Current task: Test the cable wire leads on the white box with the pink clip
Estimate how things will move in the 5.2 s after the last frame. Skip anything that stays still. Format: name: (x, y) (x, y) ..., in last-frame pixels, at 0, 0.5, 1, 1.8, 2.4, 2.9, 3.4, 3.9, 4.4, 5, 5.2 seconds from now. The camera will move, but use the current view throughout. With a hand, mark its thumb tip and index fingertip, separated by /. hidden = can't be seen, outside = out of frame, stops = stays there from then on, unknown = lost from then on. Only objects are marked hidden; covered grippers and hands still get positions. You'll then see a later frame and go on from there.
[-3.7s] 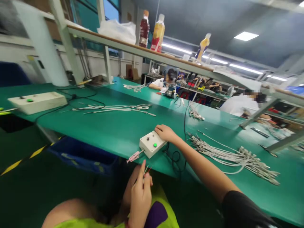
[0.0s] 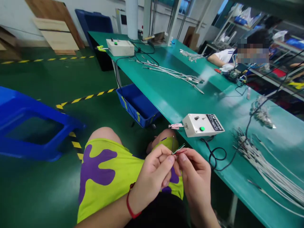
pink clip: (175, 126) (175, 126) (175, 126) (175, 126) (175, 126) (175, 126) (175, 126) (175, 126) (174, 126) (176, 134) (174, 139)
white cable with colored leads: (174, 153) (173, 149) (173, 150) (174, 150) (172, 149) (172, 149) (168, 148) (160, 137) (155, 128) (158, 130) (155, 135)
left hand: (174, 154)/(172, 163) (172, 150)/(171, 158) (173, 151)/(174, 148) (174, 151)/(171, 153) (174, 150)/(171, 153) (174, 150)/(173, 152) (174, 148)/(170, 150) (162, 136)/(162, 141) (161, 126)/(161, 130) (164, 128)/(164, 133) (163, 135)/(162, 139)
right hand: (180, 155)/(178, 151) (181, 151)/(178, 150) (179, 149)/(179, 148) (178, 152)/(179, 151) (178, 148)/(179, 150) (179, 148)/(180, 151) (175, 150)/(176, 151) (168, 137)/(166, 139) (178, 124)/(167, 126) (183, 132)/(172, 129) (182, 137)/(171, 134)

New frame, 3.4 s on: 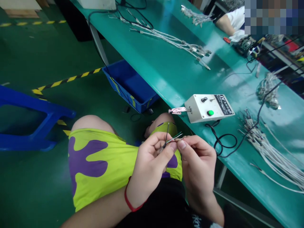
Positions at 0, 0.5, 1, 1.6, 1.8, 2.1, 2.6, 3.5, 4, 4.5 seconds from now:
pink clip: (177, 111) (177, 111) (176, 110) (178, 121) (175, 126) stops
white cable with colored leads: (170, 141) (158, 126) (153, 115) (156, 117) (153, 124) (153, 128) (157, 132) stops
left hand: (178, 142)/(172, 143) (162, 126)/(162, 131) (160, 113)/(160, 117) (164, 115)/(163, 120) (162, 123)/(161, 128) (162, 128)/(160, 130) (166, 130)/(164, 132) (166, 128)/(165, 130) (167, 129)/(166, 131) (164, 129)/(163, 133)
right hand: (178, 143)/(180, 145) (169, 126)/(167, 128) (182, 109)/(168, 112) (187, 118)/(174, 116) (186, 125)/(172, 122) (184, 125)/(177, 121) (182, 123)/(178, 121) (182, 123)/(178, 121) (184, 124)/(176, 121) unknown

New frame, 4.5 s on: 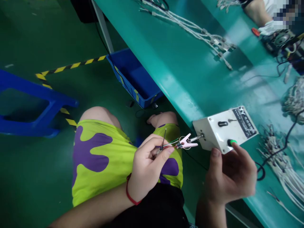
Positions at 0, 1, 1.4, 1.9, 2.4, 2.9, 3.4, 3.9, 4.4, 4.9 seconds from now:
white cable with colored leads: (164, 148) (166, 158) (169, 164) (167, 167) (172, 169) (167, 170) (164, 163) (164, 158) (161, 154) (158, 147)
left hand: (172, 146)/(170, 150) (175, 160)/(171, 164) (179, 166)/(176, 167) (178, 168)/(174, 174) (181, 172)/(179, 171) (177, 173)/(177, 174) (173, 164)/(172, 166) (171, 159)/(171, 161) (168, 153)/(167, 153) (168, 144)/(166, 144)

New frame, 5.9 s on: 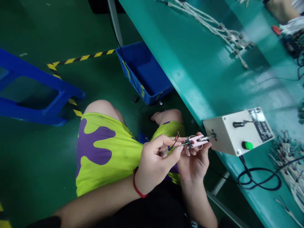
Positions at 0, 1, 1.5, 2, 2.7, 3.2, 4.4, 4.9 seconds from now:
white cable with colored leads: (171, 148) (172, 148) (168, 150) (176, 164) (178, 166) (171, 155) (172, 146) (172, 146)
left hand: (182, 148)/(179, 150) (180, 148)/(178, 149) (176, 150)/(174, 151) (185, 167)/(182, 167) (185, 170)/(186, 170) (180, 155)/(181, 154) (180, 149)/(181, 147) (181, 149)/(182, 146)
right hand: (209, 140)/(198, 135) (221, 150)/(253, 148) (226, 157)/(258, 156) (190, 165)/(189, 165) (193, 169)/(195, 165) (214, 142)/(195, 150) (208, 140)/(197, 137) (209, 140)/(196, 135)

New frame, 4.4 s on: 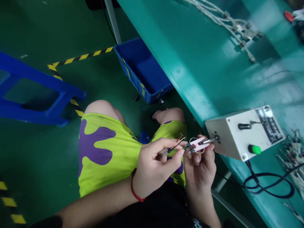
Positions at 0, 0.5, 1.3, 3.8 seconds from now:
white cable with colored leads: (171, 149) (171, 150) (172, 150) (210, 27)
left hand: (180, 153)/(181, 151) (181, 153)/(182, 150) (180, 151)/(181, 152) outside
right hand: (211, 143)/(198, 139) (212, 143)/(198, 136) (234, 155)/(263, 154) (251, 62)/(255, 61)

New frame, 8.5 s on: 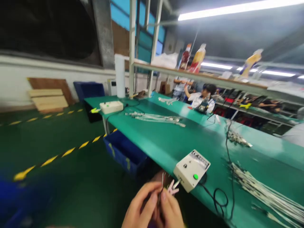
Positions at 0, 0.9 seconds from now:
left hand: (157, 195)/(161, 187) (161, 200)/(163, 203)
right hand: (160, 192)/(154, 202) (165, 200)/(162, 191)

